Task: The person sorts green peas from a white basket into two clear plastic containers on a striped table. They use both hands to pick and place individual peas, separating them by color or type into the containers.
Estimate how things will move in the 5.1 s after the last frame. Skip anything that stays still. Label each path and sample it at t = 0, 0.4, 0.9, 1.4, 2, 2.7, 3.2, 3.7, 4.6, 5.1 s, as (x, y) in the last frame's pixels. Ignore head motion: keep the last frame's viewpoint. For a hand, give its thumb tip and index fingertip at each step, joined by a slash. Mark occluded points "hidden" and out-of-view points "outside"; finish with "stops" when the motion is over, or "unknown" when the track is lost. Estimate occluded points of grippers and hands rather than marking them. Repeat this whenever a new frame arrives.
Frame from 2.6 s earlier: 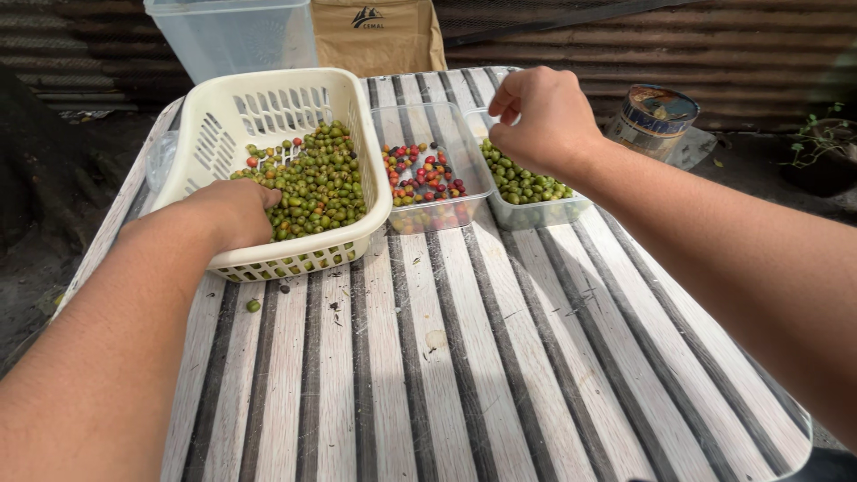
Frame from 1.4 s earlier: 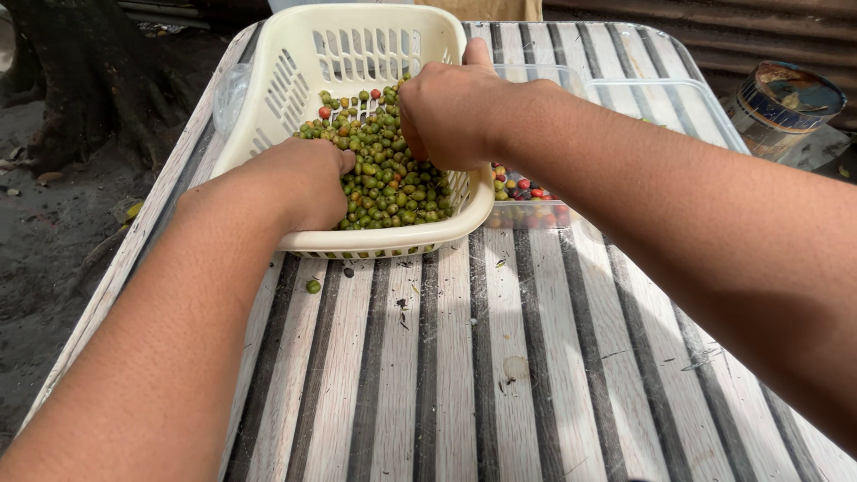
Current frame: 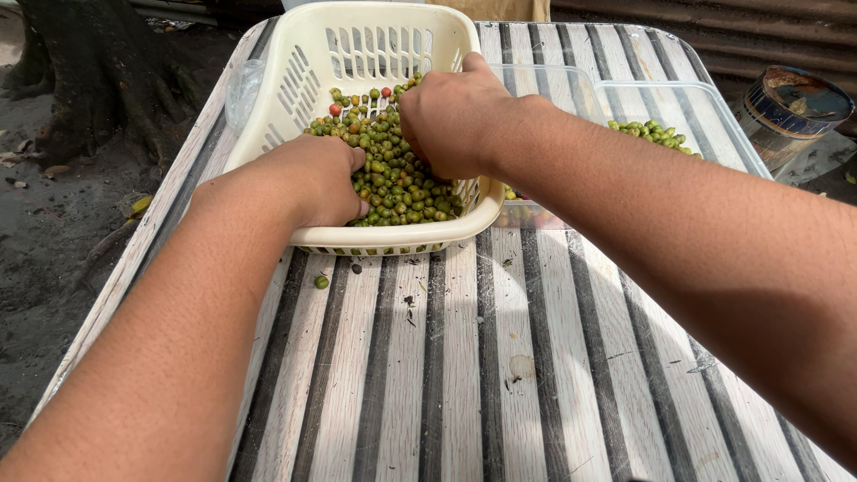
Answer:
green pea: hidden hidden hidden hidden hidden hidden hidden hidden (466, 126) (657, 116)
left hand: (362, 215)/(366, 163) (360, 216)/(364, 164) (357, 218)/(356, 168) (358, 219)/(353, 162) (359, 216)/(356, 162) (357, 178)/(372, 153) (447, 154)/(436, 118) (404, 163)/(423, 144) (444, 134)/(445, 130) (369, 184)/(394, 154)
right hand: (435, 154)/(429, 142) (445, 164)/(430, 161) (487, 107)/(477, 104) (671, 126)/(683, 114) (718, 122)/(731, 116) (478, 138)/(474, 119) (478, 144)/(462, 110) (479, 147)/(461, 111) (474, 136)/(483, 123) (657, 127)/(674, 116)

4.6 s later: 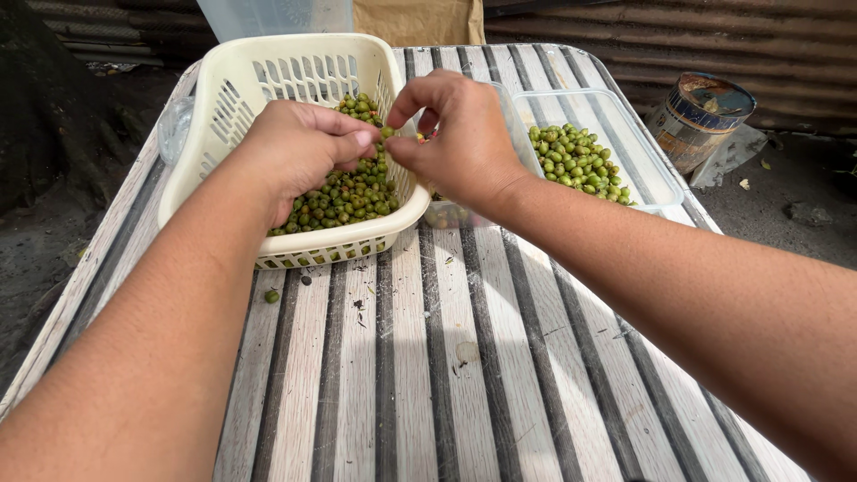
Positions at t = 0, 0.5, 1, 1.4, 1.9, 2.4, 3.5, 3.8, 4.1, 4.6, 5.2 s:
green pea: (388, 133) (555, 112) hidden hidden hidden hidden hidden hidden hidden hidden hidden
green pea: hidden hidden hidden hidden hidden hidden hidden (344, 146) (395, 110) (584, 104) hidden
left hand: (371, 142)/(373, 139) (310, 195)/(332, 166) (305, 192)/(332, 167) (309, 191)/(331, 177) (307, 193)/(331, 175) (331, 204)/(331, 184) (293, 184)/(305, 170) (297, 191)/(309, 173) (296, 186)/(310, 173) (291, 192)/(308, 172) (294, 193)/(312, 172)
right hand: (397, 141)/(403, 129) (557, 122)/(569, 111) (632, 129)/(614, 104) (468, 112)/(458, 93) (377, 158)/(362, 141) (390, 133)/(358, 127) (362, 182)/(344, 174) (356, 154)/(343, 137) (392, 124)/(408, 103) (580, 110)/(592, 95) (645, 109)/(645, 96)

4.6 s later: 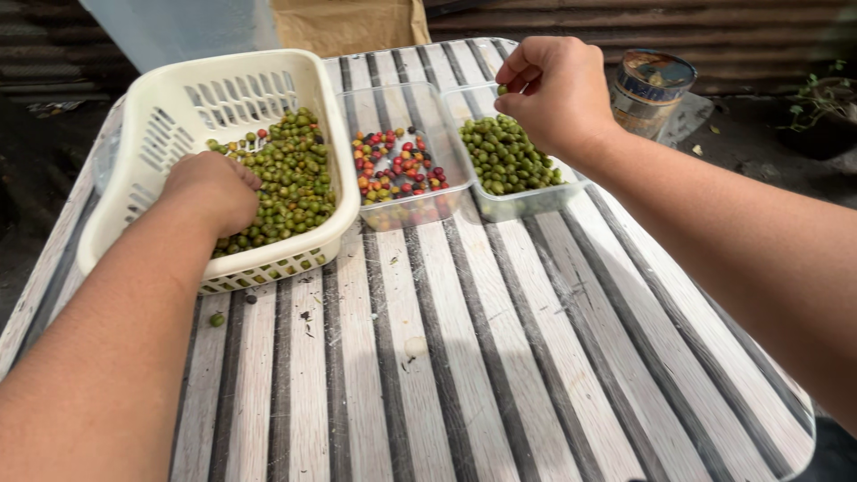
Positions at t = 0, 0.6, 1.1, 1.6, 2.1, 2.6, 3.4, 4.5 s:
left hand: (241, 209)/(258, 187) (244, 209)/(262, 187) (240, 209)/(262, 192) (189, 159)/(217, 145) (203, 181)/(214, 165) (200, 178)/(204, 163) (245, 219)/(243, 180) (244, 218)/(242, 179)
right hand: (500, 98)/(508, 82) (561, 89)/(559, 77) (401, 94)/(401, 84) (252, 159)/(237, 146) (261, 203)/(224, 213) (258, 209)/(244, 209) (413, 89)/(412, 86) (511, 79)/(521, 76)

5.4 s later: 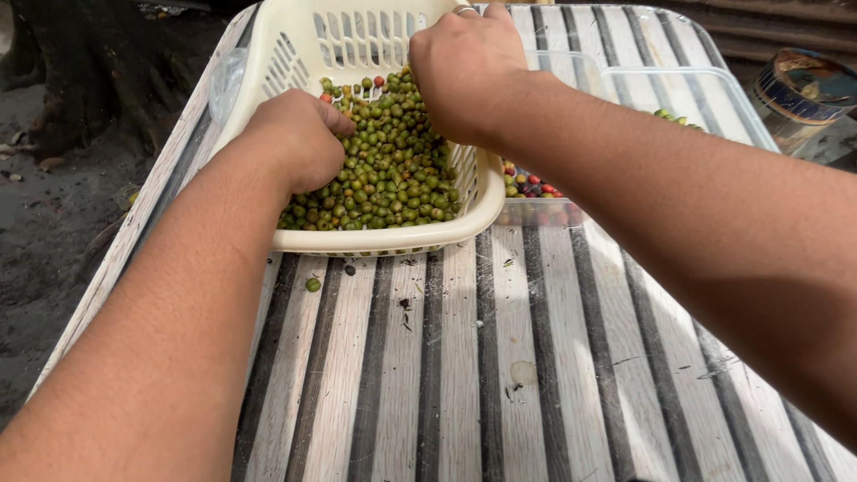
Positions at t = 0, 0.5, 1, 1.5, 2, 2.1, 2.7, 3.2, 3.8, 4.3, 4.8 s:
green pea: hidden hidden (523, 33) (704, 78) hidden hidden hidden hidden hidden hidden hidden
green pea: hidden hidden hidden hidden hidden hidden hidden hidden hidden (509, 59) (712, 89)
left hand: (326, 158)/(354, 131) (324, 156)/(351, 121) (352, 179)/(344, 135) (352, 178)/(345, 134) (352, 181)/(344, 136) (352, 181)/(344, 136) (353, 180)/(345, 138) (324, 160)/(348, 132) (328, 161)/(350, 135) (343, 177)/(347, 137) (348, 176)/(346, 133)
right hand: (458, 89)/(448, 85) (443, 91)/(423, 94) (526, 41)/(529, 22) (696, 84)/(711, 67) (756, 94)/(736, 60) (738, 81)/(712, 50) (445, 83)/(436, 63) (426, 108)/(400, 113) (425, 137)/(415, 133) (517, 67)/(524, 55) (717, 96)/(730, 89)

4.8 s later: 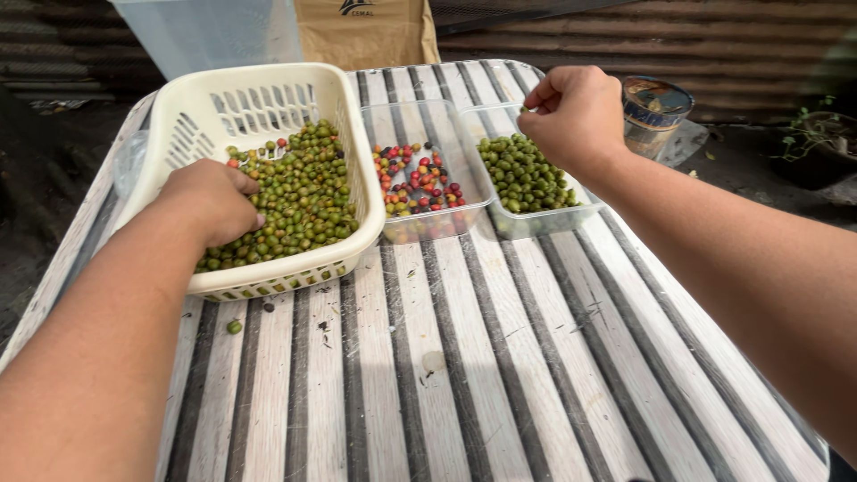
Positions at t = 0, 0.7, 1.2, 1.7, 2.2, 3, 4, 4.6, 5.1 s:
left hand: (260, 224)/(255, 189) (263, 224)/(256, 190) (237, 211)/(258, 189) (221, 209)/(223, 185) (240, 176)/(252, 156) (265, 208)/(284, 173) (226, 190)/(252, 175) (228, 226)/(260, 205) (210, 210)/(235, 172)
right hand: (528, 116)/(535, 110) (539, 75)/(550, 107) (364, 108)/(373, 109) (357, 143)/(330, 130) (356, 145)/(335, 134) (323, 178)/(293, 168) (344, 112)/(343, 105) (425, 130)/(421, 124) (332, 139)/(321, 129)

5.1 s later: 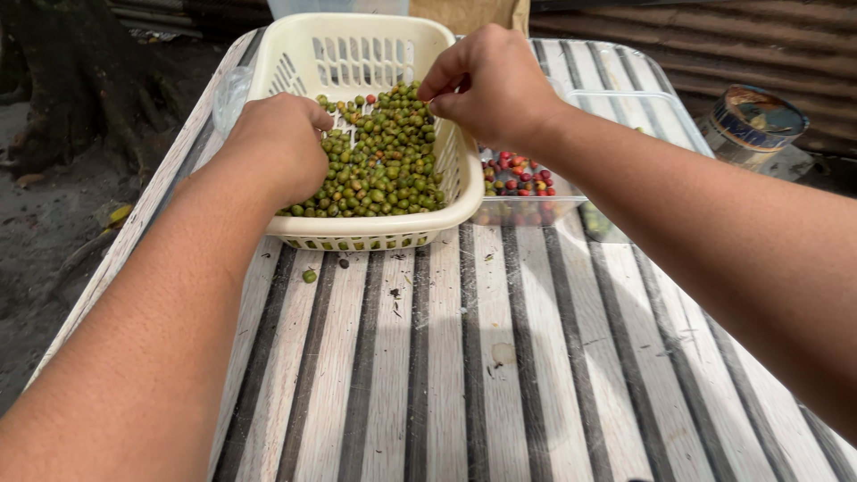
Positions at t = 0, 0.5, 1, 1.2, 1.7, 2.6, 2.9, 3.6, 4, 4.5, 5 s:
green pea: hidden hidden hidden hidden hidden hidden hidden hidden hidden (387, 161) (567, 100)
left hand: (302, 159)/(330, 124) (309, 171)/(326, 138) (303, 183)/(354, 148) (302, 183)/(353, 150) (306, 184)/(354, 151) (311, 182)/(354, 151) (318, 181)/(350, 147) (359, 195)/(364, 166) (358, 197)/(366, 170) stops
right hand: (437, 105)/(427, 92) (406, 138)/(406, 140) (410, 124)/(407, 128) (454, 71)/(461, 65) (656, 89)/(657, 76) (587, 69)/(592, 61) (450, 115)/(447, 103) (400, 190)/(380, 169) (407, 184)/(400, 173) (401, 161)/(387, 153) (559, 115)/(576, 98)

